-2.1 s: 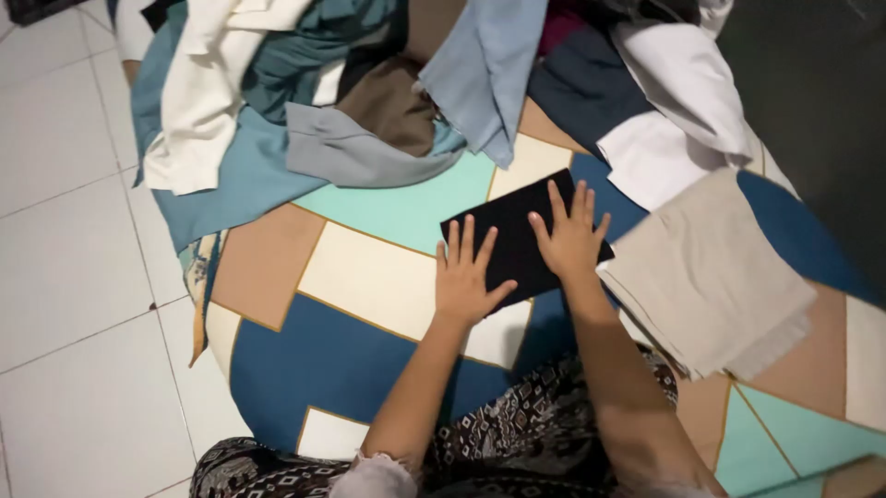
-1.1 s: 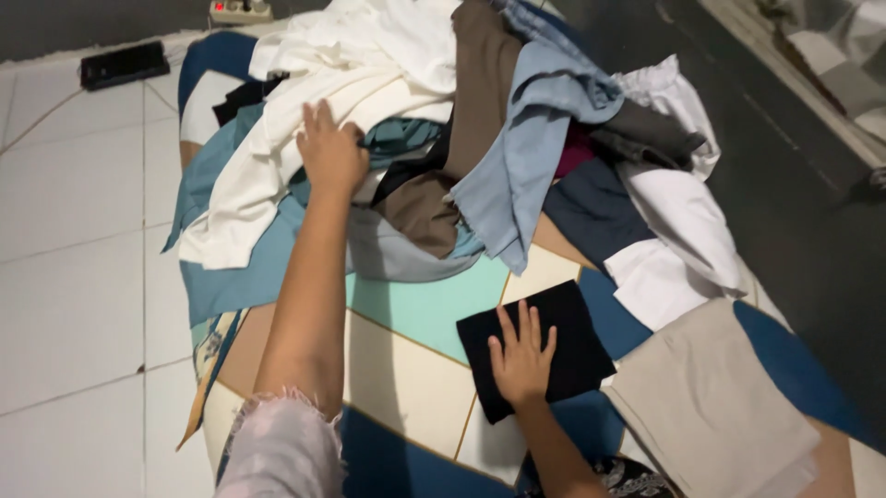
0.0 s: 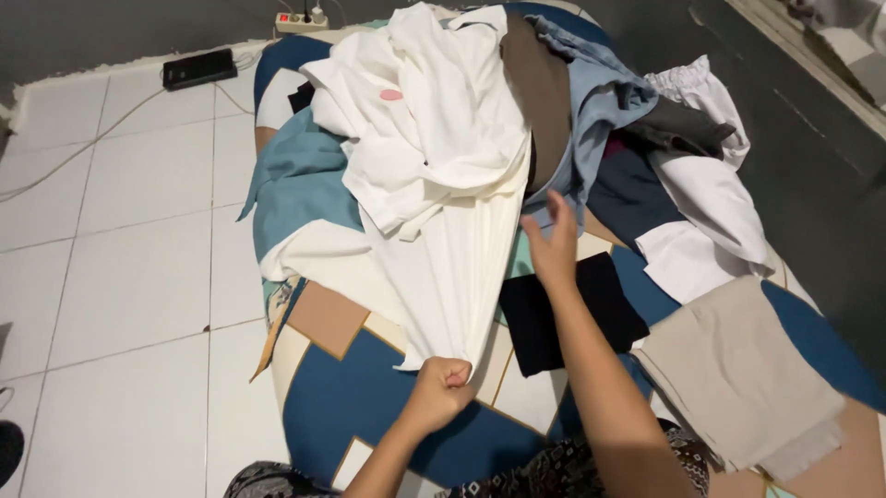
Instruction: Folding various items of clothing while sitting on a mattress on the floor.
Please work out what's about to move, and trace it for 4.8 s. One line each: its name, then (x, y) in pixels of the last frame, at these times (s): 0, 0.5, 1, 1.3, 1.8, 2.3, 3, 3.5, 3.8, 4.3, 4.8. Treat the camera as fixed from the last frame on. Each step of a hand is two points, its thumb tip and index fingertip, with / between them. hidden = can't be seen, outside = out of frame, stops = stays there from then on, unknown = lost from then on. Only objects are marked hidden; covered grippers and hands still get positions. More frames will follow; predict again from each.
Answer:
white zip-collar shirt with pink flowers: (422, 111) (415, 123) (498, 282) (542, 233) (527, 266) (540, 281) (517, 297) (507, 295) (510, 296) (543, 298) (553, 313)
cream long-sleeved garment: (429, 270) (418, 273) (457, 156) (466, 118) (387, 120) (371, 151) stops
left hand: (464, 387)/(442, 386) (445, 357)/(431, 359) (443, 307)/(428, 294) (380, 178)/(362, 147) (344, 181)/(299, 154) (425, 287)/(404, 276) (364, 224)/(370, 213) (398, 343)/(377, 327) (400, 320)/(387, 303) (369, 324)/(372, 282) (241, 297)/(243, 289)
right hand: (525, 218)/(549, 193) (482, 200)/(482, 195) (713, 274)/(694, 254) (812, 259)/(782, 239) (694, 258)/(707, 249) (636, 358)/(668, 369) (691, 261)/(701, 262) (590, 361)/(610, 355) (579, 327)/(588, 315) (752, 292)/(724, 270) outside/(870, 305)

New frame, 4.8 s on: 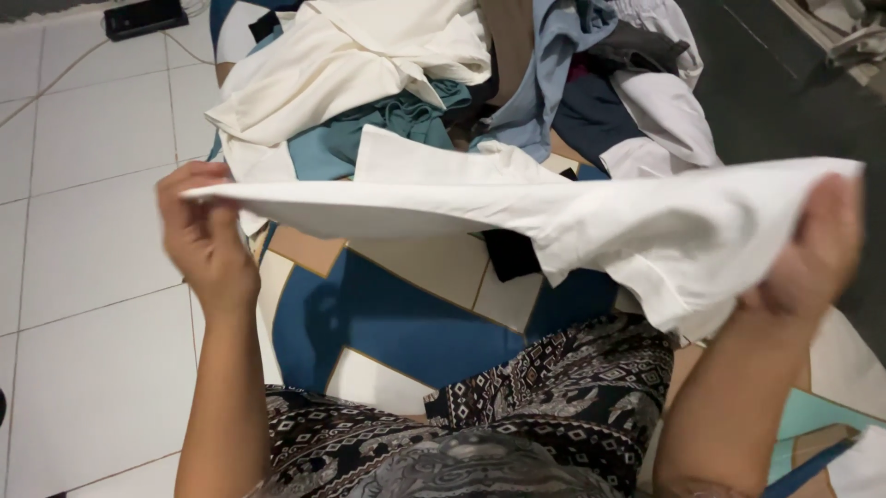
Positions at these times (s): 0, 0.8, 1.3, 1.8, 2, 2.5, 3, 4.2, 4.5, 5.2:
white zip-collar shirt with pink flowers: (526, 208) (419, 83) (484, 239) (448, 257) (451, 251) (446, 290) (450, 302) (458, 303) (452, 305) (464, 300)
left hand: (222, 201)/(223, 193) outside (120, 295)/(146, 290) (12, 155)/(16, 140) (155, 122)/(142, 115) (266, 203)/(270, 208) (294, 266)/(298, 259) (319, 232)/(314, 210) (306, 216)/(304, 221) (409, 259)/(381, 218)

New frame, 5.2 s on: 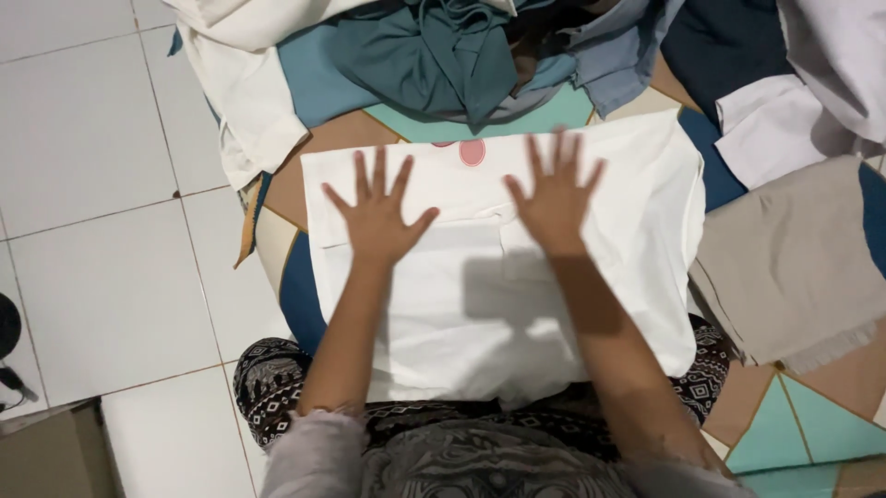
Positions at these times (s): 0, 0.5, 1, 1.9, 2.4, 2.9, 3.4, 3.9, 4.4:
white zip-collar shirt with pink flowers: (498, 256) (494, 252) (488, 255) (488, 242) (493, 249) (488, 250) (483, 251) (487, 223) (484, 206)
left hand: (439, 209)/(408, 156) (442, 237)/(461, 214) (496, 229)/(503, 217) (492, 175)/(479, 155) (506, 217)/(509, 171) (433, 388)/(434, 359) (396, 379)/(398, 365) (385, 310)/(369, 284) (343, 222)/(334, 220)
right hand: (507, 177)/(534, 134) (626, 236)/(603, 202) (635, 230)/(626, 217) (629, 149)/(635, 152) (542, 181)/(555, 140) (612, 344)/(638, 284) (658, 302)/(659, 289) (669, 207)/(680, 192) (597, 210)/(625, 214)

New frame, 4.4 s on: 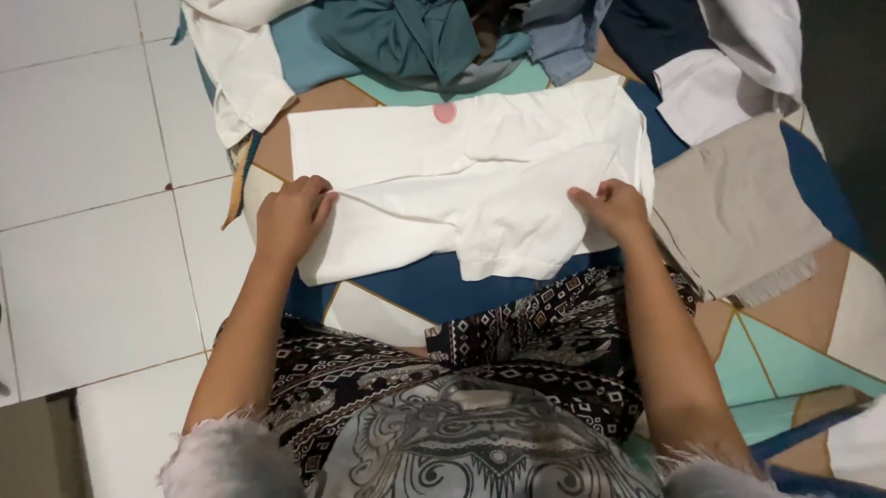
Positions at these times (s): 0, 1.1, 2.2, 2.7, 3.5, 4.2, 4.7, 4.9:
left hand: (334, 198)/(325, 197) (308, 246)/(301, 234) (315, 205)/(276, 175) (295, 210)/(273, 182) (296, 193)/(298, 183) (422, 224)/(408, 181) (429, 223)/(417, 180) (421, 223)/(411, 182)
right hand: (577, 191)/(603, 195) (674, 231)/(660, 235) (615, 186)/(643, 181) (635, 196)/(648, 199) (576, 178)/(577, 169) (482, 209)/(492, 171) (494, 210)/(504, 171) (529, 198)/(553, 166)

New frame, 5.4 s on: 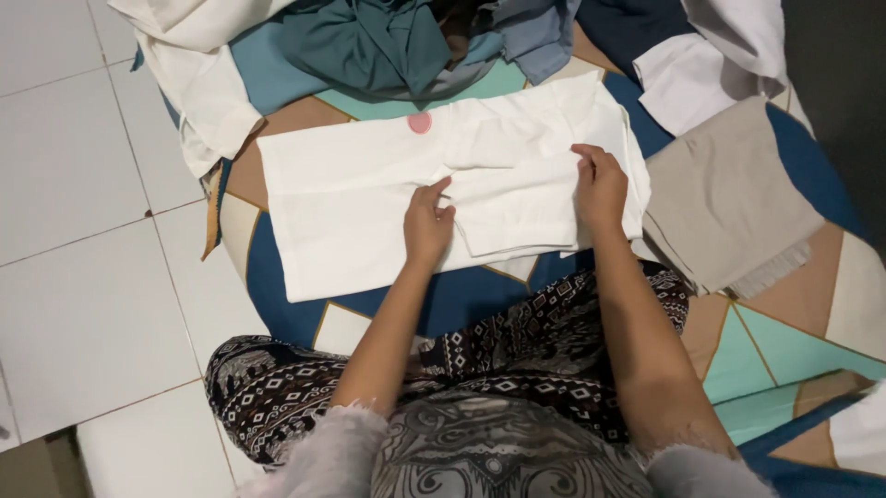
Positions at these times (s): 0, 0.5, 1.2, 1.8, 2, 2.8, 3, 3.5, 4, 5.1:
white zip-collar shirt with pink flowers: (454, 187) (452, 186) (496, 172) (502, 169) (519, 166) (531, 164) (535, 163) (540, 161) (533, 169) (526, 174)
left hand: (453, 209)/(448, 178) (312, 227)/(250, 222) (405, 177)/(369, 127) (447, 214)/(424, 182) (463, 213)/(439, 175) (439, 105)/(435, 87) (447, 99)/(444, 89) (498, 159)/(481, 111) (477, 143)/(461, 98) (465, 173)/(460, 164)
right hand: (579, 160)/(576, 145) (470, 212)/(472, 174) (497, 147)/(454, 128) (517, 166)/(505, 124) (584, 150)/(580, 103) (616, 143)/(619, 115) (613, 151)/(616, 125) (547, 132)/(560, 96) (507, 142)/(517, 103) (486, 251)/(486, 247)

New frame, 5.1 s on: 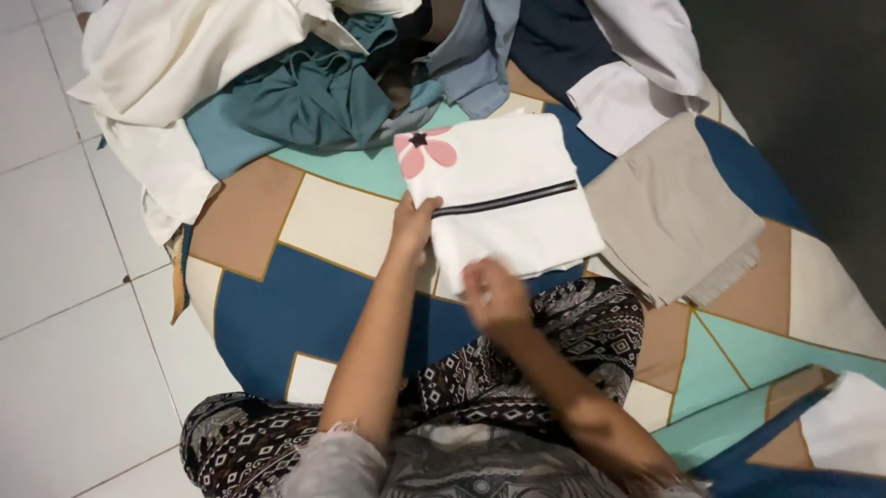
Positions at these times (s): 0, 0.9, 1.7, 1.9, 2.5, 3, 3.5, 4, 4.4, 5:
white zip-collar shirt with pink flowers: (498, 198) (392, 251) (384, 254) (431, 222) (397, 257) (392, 258) (378, 233) (371, 244) (362, 245) (362, 245)
folded black garment: hidden (476, 182) (476, 182) (476, 182) (476, 182) (476, 182) (476, 182) (476, 182) (502, 167) (435, 229)
left hand: (441, 201)/(436, 193) (322, 261)/(313, 242) (354, 255)/(336, 233) (433, 289)/(454, 238) (408, 338)/(433, 315) (340, 315)/(316, 294) (293, 256)/(278, 252) (287, 257)/(271, 257) (484, 273)/(478, 259) (464, 218)/(452, 204)
right hand: (464, 276)/(465, 272) (402, 290)/(402, 261) (460, 223)/(453, 231) (471, 195)/(430, 189) (501, 185)/(457, 184) (466, 207)/(469, 197) (470, 198)/(470, 188) (490, 205)/(495, 209) (542, 179)/(543, 184) (536, 196)/(536, 169)

